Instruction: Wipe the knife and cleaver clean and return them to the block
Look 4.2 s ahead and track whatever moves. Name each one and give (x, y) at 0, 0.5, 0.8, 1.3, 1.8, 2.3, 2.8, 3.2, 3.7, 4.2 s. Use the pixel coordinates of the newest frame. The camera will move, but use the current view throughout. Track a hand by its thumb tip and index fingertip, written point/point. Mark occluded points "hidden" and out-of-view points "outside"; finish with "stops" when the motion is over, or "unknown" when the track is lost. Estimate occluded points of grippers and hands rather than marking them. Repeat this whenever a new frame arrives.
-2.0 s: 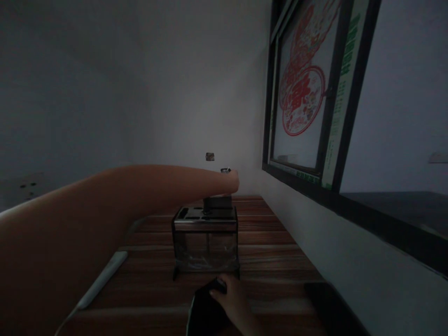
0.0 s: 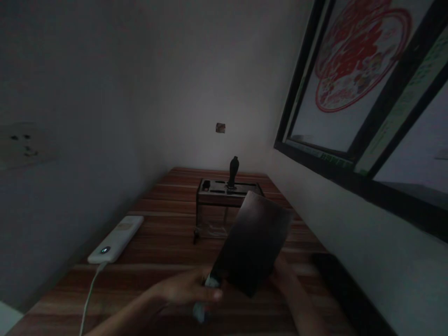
steel cleaver with pale handle: (249, 246) (253, 261) (252, 262) (252, 266) (256, 254) (258, 257) (258, 256) (256, 253) (258, 252) (263, 248)
black cloth with white edge: (262, 260) (291, 270) (299, 262) (317, 246) (227, 276) (228, 278) (227, 279) (228, 278) (233, 277) (238, 270)
left hand: (222, 295)/(216, 295) (223, 295)/(214, 302) (227, 289)/(213, 300) (228, 290)/(217, 297) (219, 301)/(212, 296) (215, 305)/(213, 296) (217, 302)/(217, 297) (220, 298)/(206, 300) (221, 302)/(205, 301) (225, 299)/(213, 299)
right hand: (258, 245)/(255, 244) (282, 247)/(278, 245) unknown

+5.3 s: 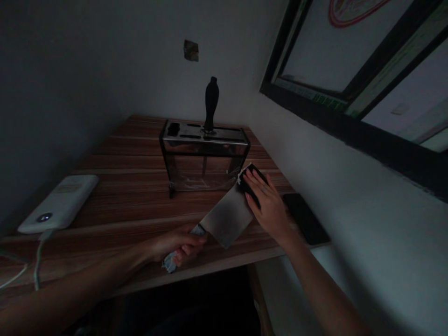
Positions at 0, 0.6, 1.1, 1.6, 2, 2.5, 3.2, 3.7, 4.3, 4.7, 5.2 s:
steel cleaver with pale handle: (225, 217) (216, 222) (236, 204) (237, 202) (238, 201) (243, 194) (225, 220) (227, 218) (221, 218) (242, 201) (233, 197)
black cloth with white edge: (253, 183) (235, 200) (210, 227) (210, 228) (213, 225) (222, 214) (251, 184) (253, 177) (253, 182) (211, 227) (205, 229)
left hand: (206, 242)/(198, 243) (206, 238)/(189, 245) (197, 246)/(182, 247) (198, 248)/(187, 247) (203, 246)/(192, 246) (206, 243)/(196, 243) (206, 247)/(197, 245) (207, 249)/(199, 247) (209, 240)/(197, 246) (200, 244)/(198, 245) (200, 238)/(201, 239)
right hand: (248, 194)/(242, 174) (227, 215)/(222, 194) (201, 250)/(194, 222) (202, 254)/(193, 224) (206, 249)/(197, 222) (217, 234)/(208, 211) (247, 197)/(243, 176) (250, 192)/(246, 166) (245, 201)/(243, 174) (205, 252)/(191, 229) (198, 255)/(186, 228)

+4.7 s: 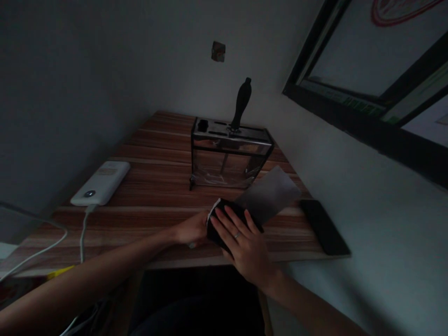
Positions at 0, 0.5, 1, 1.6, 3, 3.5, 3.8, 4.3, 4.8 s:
steel cleaver with pale handle: (260, 201) (251, 196) (255, 194) (233, 209) (250, 191) (251, 192) (250, 190) (257, 190) (231, 209)
black cloth with white edge: (230, 221) (224, 222) (229, 217) (257, 182) (225, 216) (223, 218) (226, 216) (236, 211) (254, 194)
left hand: (217, 236)/(214, 237) (217, 231)/(218, 232) (220, 232)/(214, 233) (225, 227)/(216, 228) (217, 231)/(212, 233) (214, 231)/(206, 235) (219, 229)/(209, 232) (220, 230)/(208, 233) (224, 229)/(214, 230)
right hand: (222, 244)/(212, 220) (215, 246)/(207, 219) (221, 238)/(213, 213) (248, 200)/(242, 178) (214, 240)/(208, 214) (213, 242)/(208, 214) (217, 239)/(212, 211) (229, 234)/(220, 208) (246, 213)/(240, 189)

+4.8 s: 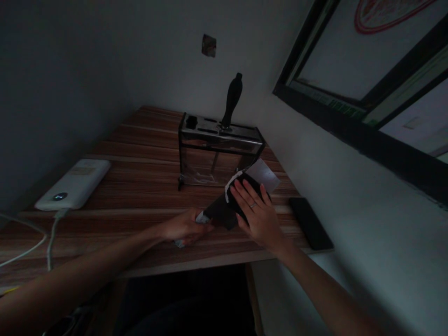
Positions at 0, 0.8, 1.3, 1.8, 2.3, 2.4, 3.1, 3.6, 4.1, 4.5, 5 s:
steel cleaver with pale handle: (221, 209) (230, 206) (222, 209) (241, 193) (242, 194) (243, 194) (252, 185) (227, 207) (231, 203) (230, 204) (250, 176)
black cloth with white edge: (244, 193) (265, 172) (246, 188) (213, 218) (214, 217) (214, 218) (230, 204) (252, 180) (264, 168) (264, 170) (234, 193)
left hand: (214, 230)/(204, 231) (214, 231)/(203, 231) (214, 229)/(202, 229) (201, 233)/(198, 235) (204, 233)/(204, 234) (205, 233)/(204, 234) (216, 229)/(206, 231) (217, 230)/(206, 231) (216, 230)/(204, 231) stops
right hand: (237, 213)/(231, 189) (255, 189)/(256, 163) (237, 207)/(233, 181) (203, 242)/(197, 213) (205, 242)/(198, 214) (205, 241)/(199, 213) (221, 222)/(215, 198) (242, 196)/(243, 172) (255, 181)/(257, 156) (253, 183)/(257, 158) (224, 210)/(221, 186)

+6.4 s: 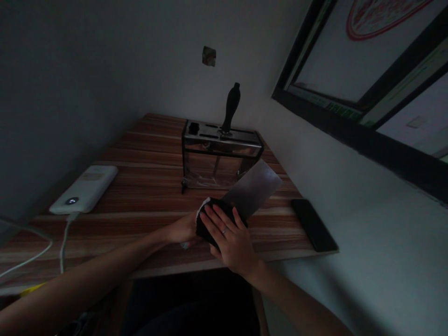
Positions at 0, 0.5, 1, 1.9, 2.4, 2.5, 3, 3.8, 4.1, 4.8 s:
steel cleaver with pale handle: (245, 194) (255, 185) (231, 207) (228, 210) (252, 185) (248, 189) (244, 194) (248, 191) (253, 182) (232, 203)
black cloth with white edge: (218, 219) (234, 204) (257, 177) (254, 183) (229, 207) (225, 211) (218, 218) (224, 213) (235, 200) (261, 168)
left hand: (209, 233)/(214, 230) (218, 231)/(208, 235) (219, 231)/(208, 233) (219, 231)/(208, 233) (216, 229)/(207, 234) (214, 231)/(207, 235) (208, 233)/(210, 234) (215, 231)/(205, 235) (218, 228)/(208, 233) (219, 228)/(206, 232)
right hand: (208, 243)/(201, 216) (225, 222)/(219, 198) (248, 194)/(247, 169) (245, 201)/(245, 176) (221, 226)/(215, 202) (216, 231)/(210, 207) (208, 241)/(202, 215) (218, 232)/(208, 209) (229, 218)/(219, 197) (252, 184)/(252, 160)

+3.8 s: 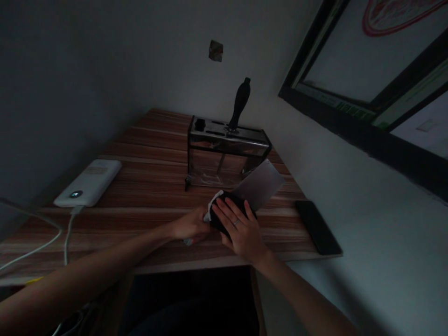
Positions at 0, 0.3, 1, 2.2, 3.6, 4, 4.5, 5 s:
steel cleaver with pale handle: (253, 190) (258, 182) (236, 202) (252, 191) (234, 205) (237, 202) (231, 206) (251, 186)
black cloth with white edge: (228, 212) (240, 200) (268, 167) (229, 211) (263, 175) (271, 171) (257, 183) (230, 207)
right hand: (221, 231)/(212, 208) (233, 217)/(224, 196) (258, 184)/(259, 159) (220, 233)/(213, 207) (254, 192)/(255, 169) (260, 186)/(266, 162) (247, 200)/(249, 176) (221, 228)/(215, 204)

